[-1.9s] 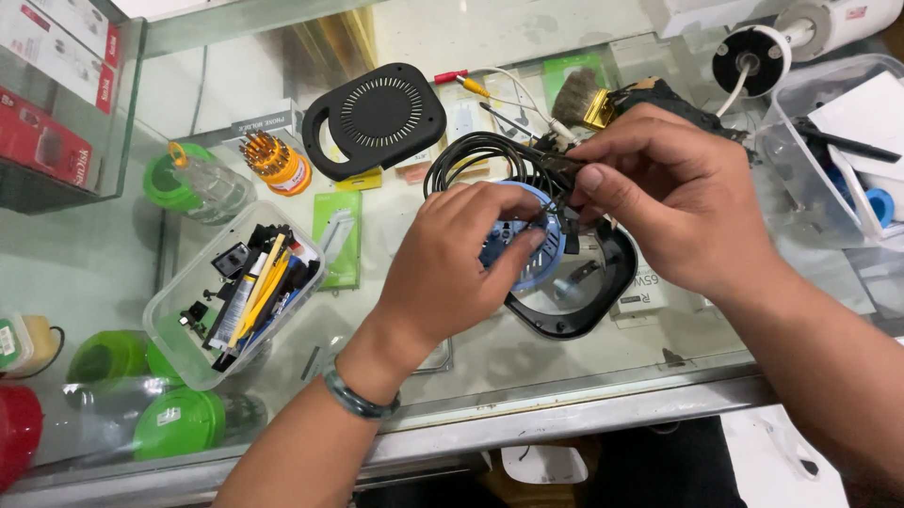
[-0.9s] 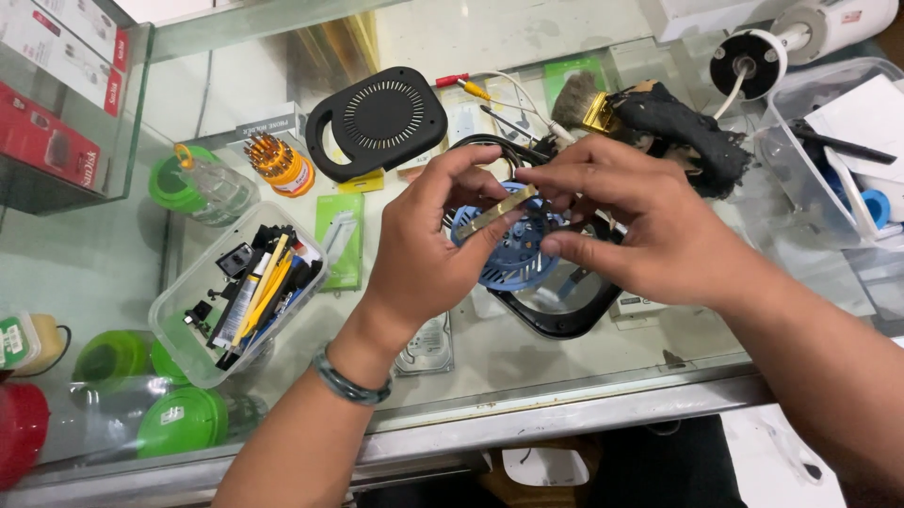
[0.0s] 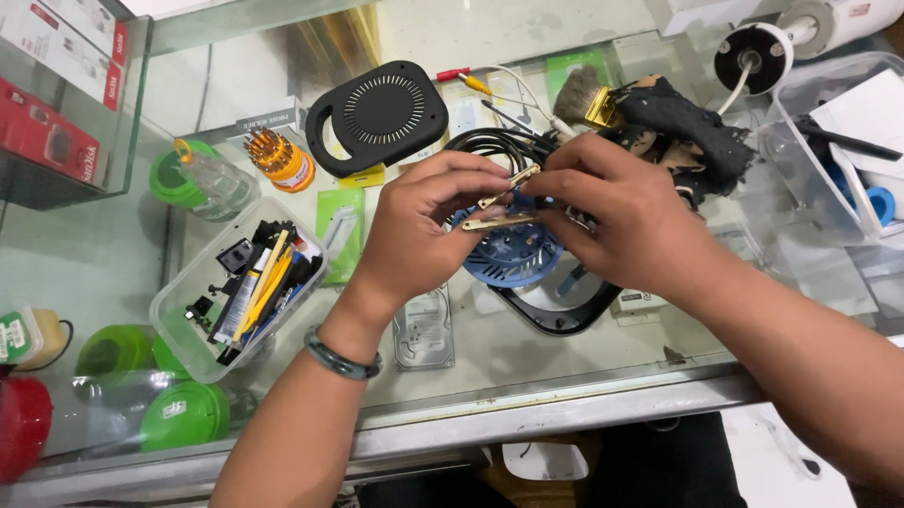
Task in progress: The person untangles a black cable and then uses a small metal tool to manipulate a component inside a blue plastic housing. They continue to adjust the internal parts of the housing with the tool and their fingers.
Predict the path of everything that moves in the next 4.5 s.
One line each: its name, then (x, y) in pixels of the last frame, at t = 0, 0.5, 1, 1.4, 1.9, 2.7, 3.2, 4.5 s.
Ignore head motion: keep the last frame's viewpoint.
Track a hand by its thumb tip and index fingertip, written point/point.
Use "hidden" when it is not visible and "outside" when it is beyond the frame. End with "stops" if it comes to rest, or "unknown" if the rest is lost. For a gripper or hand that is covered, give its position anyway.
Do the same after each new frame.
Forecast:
small brass contact strips: (500, 220) (497, 229) (509, 216) (512, 217) (519, 208) (518, 193) (519, 200) (517, 205)
left hand: (498, 213)/(511, 185) (500, 209)/(511, 189) (486, 229)/(511, 191) (504, 258)/(483, 238) (491, 223)/(484, 215) (497, 203)/(493, 184) (493, 202)/(492, 181) (493, 208)/(500, 204)
right hand: (539, 209)/(528, 189) (529, 224)/(523, 199) (532, 212)/(526, 184) (534, 212)/(528, 190) (541, 199)/(541, 183) (540, 209)/(544, 161) (544, 205)/(537, 183) (541, 224)/(535, 204)

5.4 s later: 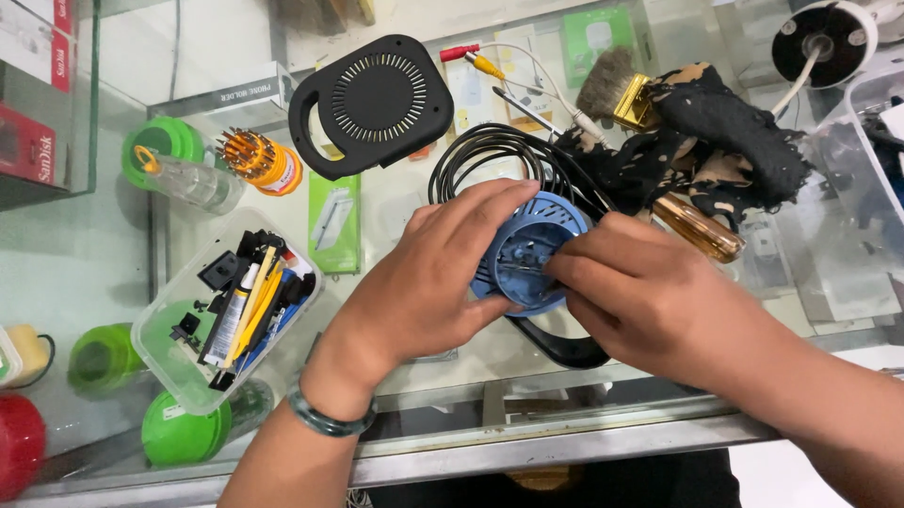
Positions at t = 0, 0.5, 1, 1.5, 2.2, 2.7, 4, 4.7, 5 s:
blue round plastic housing: (531, 254) (530, 250) (533, 249) (537, 249) (539, 243) (541, 242) (551, 243) stops
small brass contact strips: (523, 265) (523, 262) (526, 262) (532, 264) (533, 259) hidden (551, 256) (550, 256) (561, 256)
left hand: (523, 307)/(532, 191) (526, 304)/(531, 188) (532, 304)/(536, 193) (539, 304)/(549, 215) (537, 298)/(547, 213) (534, 293)/(555, 221) (544, 291)/(553, 213) (549, 293)/(558, 217) (542, 285)/(552, 211)
right hand: (566, 276)/(550, 272) (565, 268)/(552, 272) (561, 269)/(553, 277) (564, 260)/(560, 276) (561, 265)/(550, 261) (561, 261)/(552, 263) (582, 273)/(564, 250) (571, 254)/(564, 249) (621, 205)/(609, 206)

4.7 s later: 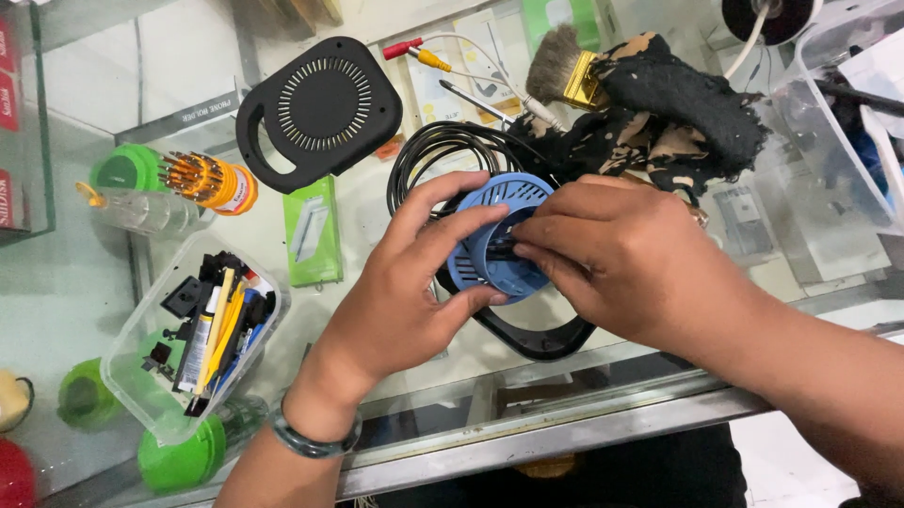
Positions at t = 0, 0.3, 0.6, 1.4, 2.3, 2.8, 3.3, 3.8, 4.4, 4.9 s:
blue round plastic housing: (504, 238) (504, 233) (500, 230) (496, 233) (500, 236) (499, 237) (499, 238) (478, 206) (475, 190) (463, 215)
small brass contact strips: (501, 251) (513, 250) (508, 249) (499, 246) hidden hidden hidden (480, 223) hidden hidden
coiled black power cable: (458, 152) (458, 152) (458, 152) (458, 152) (458, 152) (458, 152) (458, 152) (556, 186) (460, 123) (447, 139)
left hand: (507, 288)/(502, 211) (499, 281)/(497, 205) (494, 279)/(491, 201) (496, 281)/(493, 200) (501, 284)/(500, 209) (503, 287)/(502, 210) (501, 283)/(501, 212) (475, 259)/(458, 182) (481, 256)/(442, 165) (443, 229)/(433, 192)
right hand: (522, 247)/(515, 242) (559, 193)/(550, 195) (577, 203)/(554, 195) (525, 243)/(521, 227) (508, 234)/(541, 252) (516, 232)/(544, 259) (532, 224)/(543, 255) (617, 134)/(619, 161) (523, 211)/(525, 144) (513, 237)/(511, 168)

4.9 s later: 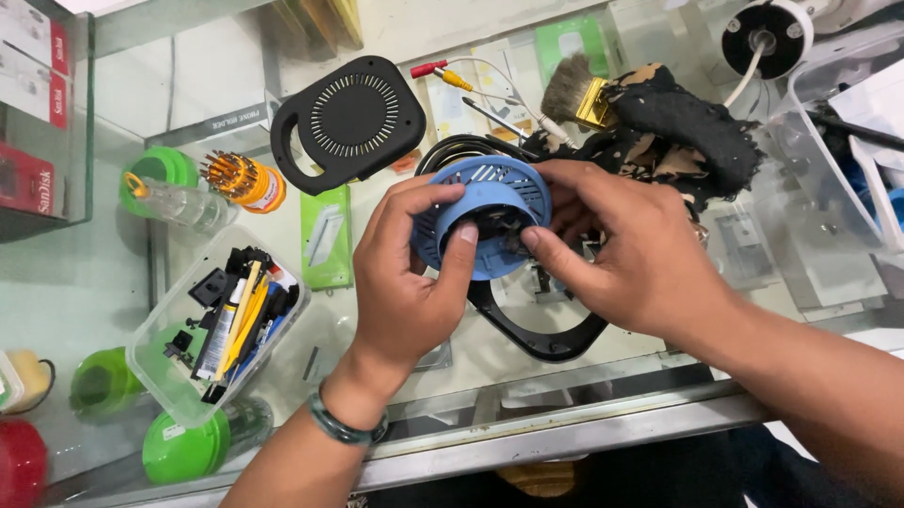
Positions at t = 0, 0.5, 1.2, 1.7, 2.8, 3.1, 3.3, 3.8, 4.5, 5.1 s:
blue round plastic housing: (483, 216) (472, 212) (437, 196) (456, 202) (409, 182) (407, 187) (404, 188) (404, 187) (432, 194) (445, 203)
coiled black power cable: (469, 150) (475, 146) (514, 196) (536, 199) (502, 200) (503, 199) (500, 200) (501, 200) (517, 216) (525, 231)
black camouflage cloth: (670, 138) (670, 138) (670, 138) (670, 138) (684, 129) (688, 116) (654, 86) (664, 127) stops
green-handled screwdriver: hidden hidden hidden hidden hidden (582, 187) (582, 187) (586, 183) (685, 240) (588, 292)
left hand: (464, 226)/(457, 193) (450, 216)/(445, 189) (417, 203)/(409, 170) (436, 212)/(429, 182) (388, 195)/(365, 164) (386, 192)/(364, 171) (386, 191)/(361, 173) (389, 193)/(360, 171) (413, 217)/(395, 182) (427, 228)/(405, 193)
right hand: (527, 238)/(527, 176) (547, 210)/(543, 148) (633, 203)/(663, 205) (659, 213)/(671, 207) (597, 184)/(575, 174) (758, 60)/(735, 30) (678, 127)/(667, 113) (600, 198)/(602, 185) (756, 227)/(694, 210) (603, 333)/(650, 316)

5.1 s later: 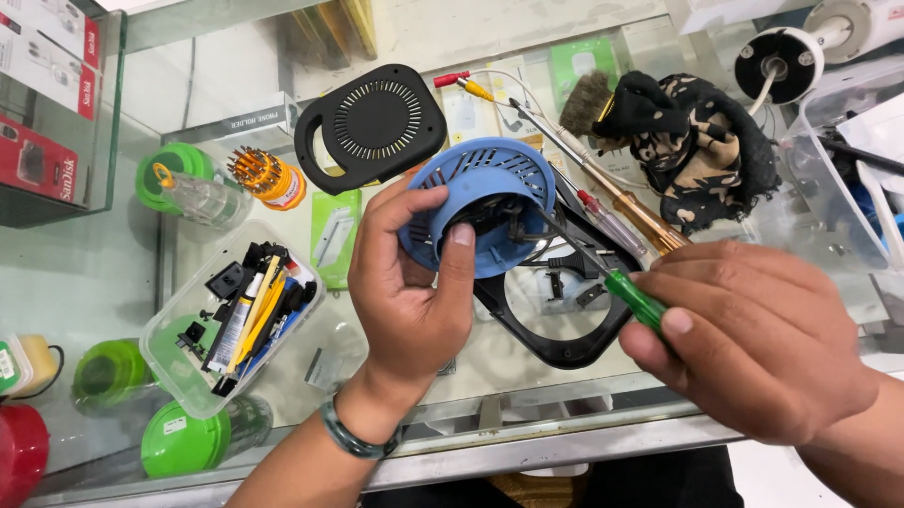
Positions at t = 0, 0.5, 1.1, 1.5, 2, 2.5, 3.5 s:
blue round plastic housing: (477, 206) (454, 194) (455, 198) (457, 204) (461, 201) (480, 196) (488, 204)
green-handled screwdriver: (626, 292) (568, 273) (544, 258) (531, 263) (539, 254) (509, 284) (505, 280)
left hand: (459, 229)/(439, 194) (432, 219)/(409, 187) (430, 219)/(406, 188) (435, 221)/(412, 192) (438, 214)/(414, 181) (434, 247)/(428, 173) (443, 248)/(439, 176)
right hand: (632, 336)/(680, 321) (575, 299)/(580, 267) (572, 293)/(553, 255) (541, 272)/(559, 299) (552, 287)/(539, 252) (546, 331)/(520, 293) (531, 318)/(511, 283)

